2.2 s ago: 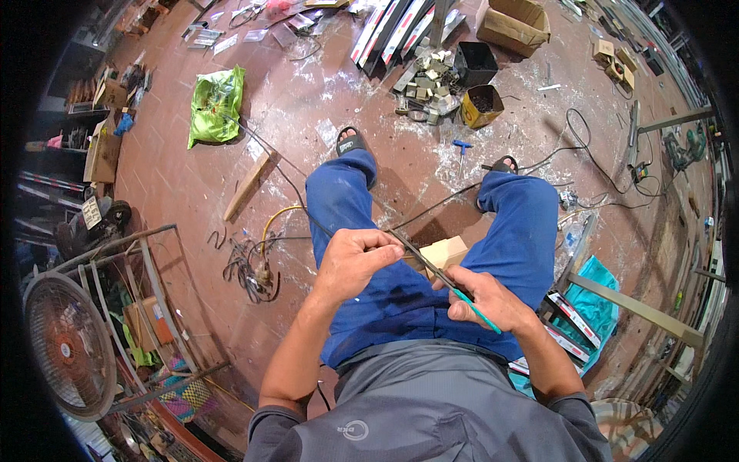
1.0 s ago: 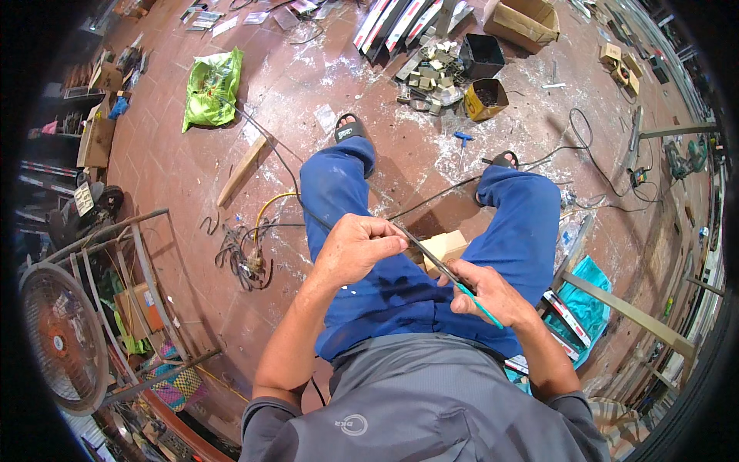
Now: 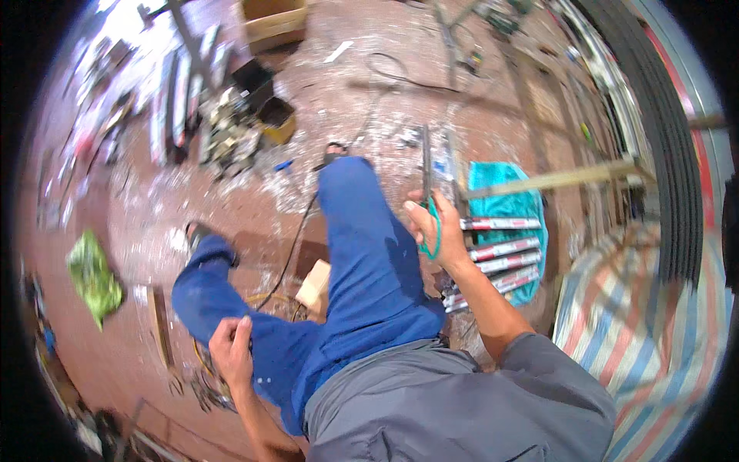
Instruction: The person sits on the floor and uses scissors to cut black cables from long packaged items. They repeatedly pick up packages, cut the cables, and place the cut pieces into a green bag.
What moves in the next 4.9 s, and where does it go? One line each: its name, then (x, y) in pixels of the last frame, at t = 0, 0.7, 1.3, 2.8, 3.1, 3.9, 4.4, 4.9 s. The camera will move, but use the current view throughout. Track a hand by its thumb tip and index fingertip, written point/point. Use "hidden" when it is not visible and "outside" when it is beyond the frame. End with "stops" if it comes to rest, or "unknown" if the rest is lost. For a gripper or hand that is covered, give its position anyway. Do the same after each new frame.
green-handled scissors: (427, 196) (456, 253) (456, 245) (451, 225) (383, 209) (455, 93) (457, 180) (319, 235)
long black aluminium profile with white label film: (502, 224) (502, 224) (495, 222) (249, 225) (242, 290) (82, 296) (170, 230) (276, 276)
long black rubber seal strip: (191, 337) (198, 256) hidden (134, 309) hidden hidden (98, 289) (144, 298)
left hand: (248, 321)/(248, 329) (208, 300)/(212, 313) (219, 267)/(221, 282) (194, 217)/(229, 201) (210, 274)/(221, 271) (106, 281)/(104, 273) (196, 253)/(175, 216) (269, 260)/(252, 250)
right hand: (409, 206)/(412, 202) (463, 239)/(456, 249) (466, 233)/(461, 235) (470, 290)/(427, 247) (412, 240)/(388, 206) (435, 102)/(447, 90) (429, 198)/(455, 172) (329, 264)/(325, 218)

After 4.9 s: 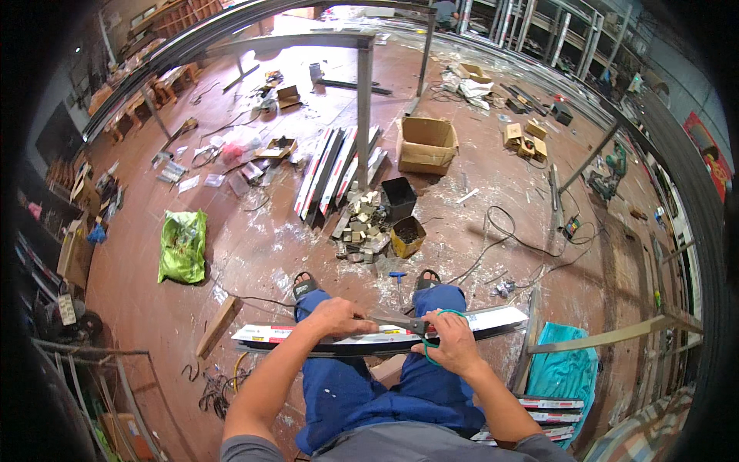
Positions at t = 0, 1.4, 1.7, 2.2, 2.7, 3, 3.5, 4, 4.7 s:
green-handled scissors: (418, 327) (410, 323) (411, 323) (411, 323) (412, 323) (411, 323) (413, 323) (426, 319) (422, 359)
long black aluminium profile with white label film: (387, 335) (342, 342) (344, 342) (345, 343) (345, 342) (345, 341) (350, 342) (354, 335) (347, 349)
long black rubber seal strip: (254, 299) (231, 304) (231, 301) (230, 301) (228, 300) (227, 300) (224, 301) (224, 318) (221, 317)
left hand: (373, 330)/(359, 320) (230, 348)/(232, 352) (232, 351)/(231, 353) (231, 351)/(231, 356) (236, 350)/(235, 353) (233, 350)/(230, 352) (221, 344)/(220, 354) (253, 337)/(264, 345) (261, 328)/(262, 334)
right hand: (415, 349)/(427, 318) (418, 345)/(416, 315) (418, 345)/(416, 314) (418, 345)/(416, 314) (420, 345)/(417, 314) (418, 345)/(416, 314) (419, 346)/(418, 315) (438, 343)/(431, 312) (440, 388)/(433, 349)

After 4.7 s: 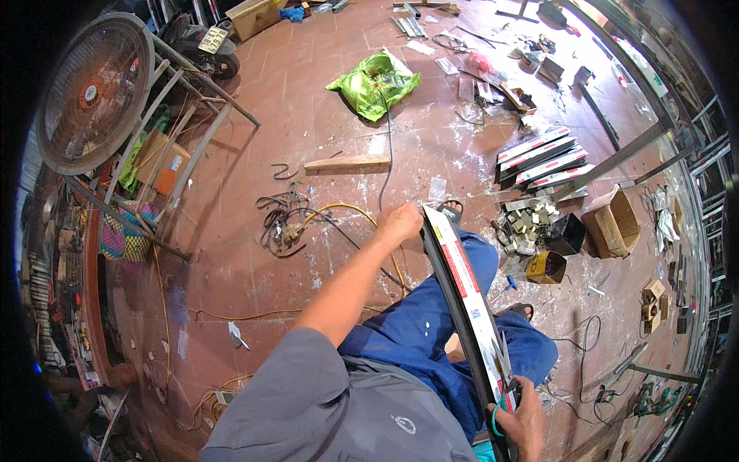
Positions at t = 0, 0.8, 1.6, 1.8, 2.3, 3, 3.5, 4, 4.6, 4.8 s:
green-handled scissors: (507, 379) (494, 378) (503, 363) (502, 354) (495, 347) (494, 312) (502, 303) (492, 278) (523, 303) (564, 338)
long black aluminium profile with white label film: (472, 314) (473, 303) (484, 292) (480, 287) (467, 287) (460, 269) (475, 269) (473, 263) (494, 310) (507, 305)
long black rubber seal strip: (389, 173) (409, 196) (425, 161) (423, 164) (410, 166) (396, 176) (428, 173) (422, 167) (463, 180) (463, 180)
left hand: (417, 219)/(409, 223) (440, 227)/(431, 233) (469, 290)/(458, 296) (467, 307)/(455, 313) (471, 359)/(459, 365) (501, 390)/(489, 405) (510, 422)/(496, 434) (515, 456)/(512, 455) (480, 394)/(488, 384) (489, 349)/(506, 329)
right hand: (492, 409)/(519, 381) (473, 401)/(503, 378) (482, 384)/(510, 362) (483, 378)/(511, 355) (481, 377)/(507, 350) (487, 341)/(508, 316) (493, 328)/(515, 305) (487, 303)/(504, 284) (510, 328)/(529, 308) (545, 350)/(556, 334)

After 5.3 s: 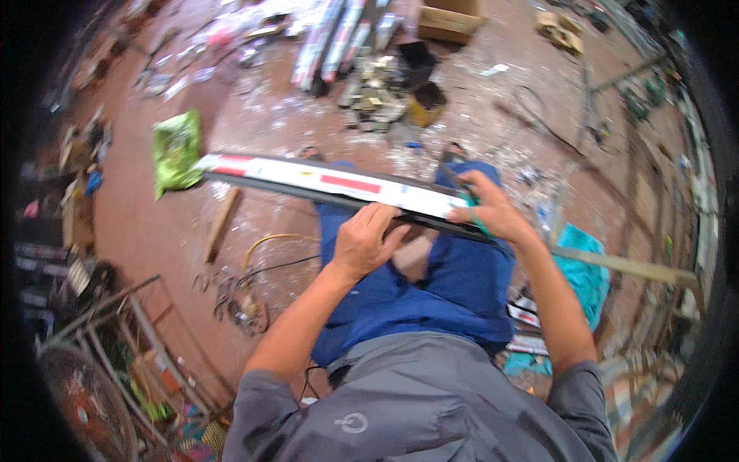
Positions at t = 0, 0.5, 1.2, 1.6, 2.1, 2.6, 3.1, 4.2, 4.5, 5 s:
green-handled scissors: (464, 192) (518, 169) (471, 189) (471, 194) (457, 188) (458, 188) (457, 183) (574, 238) (573, 234) (572, 231)
long black aluminium profile with white label film: (346, 188) (359, 186) (382, 186) (412, 197) (401, 196) (399, 196) (399, 191) (421, 196) stops
long black rubber seal strip: (206, 177) (206, 177) (206, 177) (246, 174) (223, 183) (214, 188) (214, 196) (327, 199) (323, 197) (314, 196)
left hand: (403, 232)/(394, 208) (402, 208)/(386, 169) (240, 180)/(245, 182) (230, 176)/(238, 173) (205, 176)/(207, 181) (194, 182)/(198, 186) (195, 187)/(201, 188) (213, 183)/(224, 172) stops
right hand: (452, 217)/(461, 181) (514, 193)/(522, 166) (472, 221)/(486, 182) (464, 222)/(479, 186) (455, 218)/(469, 185) (454, 221)/(469, 186) (453, 218)/(469, 181) (556, 235)/(568, 233) (558, 233)/(569, 227) (554, 231)/(566, 225)

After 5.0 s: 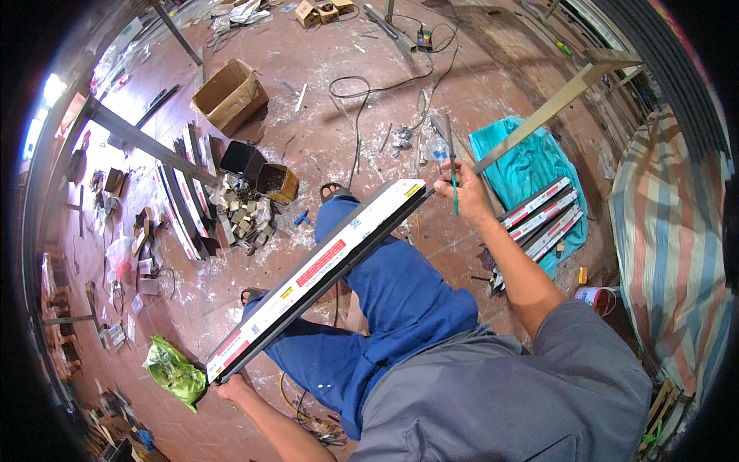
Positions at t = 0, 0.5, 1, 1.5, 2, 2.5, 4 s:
green-handled scissors: (451, 165) (453, 167) (458, 171) (449, 171) (466, 171) (470, 176) (444, 188)
left hand: (210, 377)/(208, 364) (210, 377)/(210, 364) (211, 377)/(210, 363) (210, 380)/(208, 364) (210, 379)/(208, 367) (211, 377)/(208, 363) (220, 388)/(217, 373)
right hand: (436, 184)/(442, 166) (438, 188)/(444, 172) (441, 189)/(447, 172) (440, 192)/(444, 176) (448, 184)/(455, 168) (449, 187)/(456, 171) (426, 188)/(433, 181)

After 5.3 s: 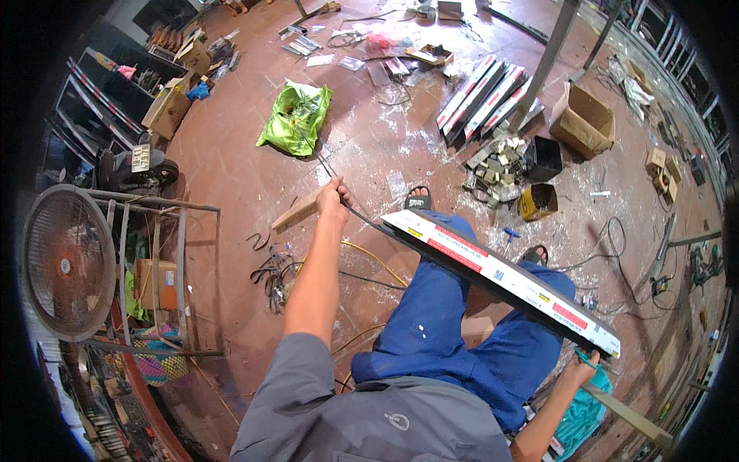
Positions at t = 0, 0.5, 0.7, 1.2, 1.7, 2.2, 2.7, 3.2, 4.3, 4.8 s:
green-handled scissors: (587, 358) (615, 340) hidden hidden hidden hidden (615, 338) (603, 362) (470, 275) (471, 288)
long black aluminium profile with white label film: (502, 281) (532, 293) hidden hidden hidden hidden (538, 280) (526, 282) (455, 346) (452, 344)
long black rubber seal strip: (351, 209) (333, 234) (343, 235) (332, 192) (325, 172) (316, 281) (331, 250) stops
left hand: (330, 178)/(337, 178) (347, 236)/(359, 237) (358, 241)/(365, 244) (279, 139)/(286, 138) (248, 95)/(265, 93) (288, 232)/(295, 235) (437, 287)/(443, 286) (465, 235)/(463, 238) (449, 323)/(444, 296) (445, 328)/(444, 296)
right hand: (598, 347)/(594, 346) (624, 333)/(620, 329) unknown

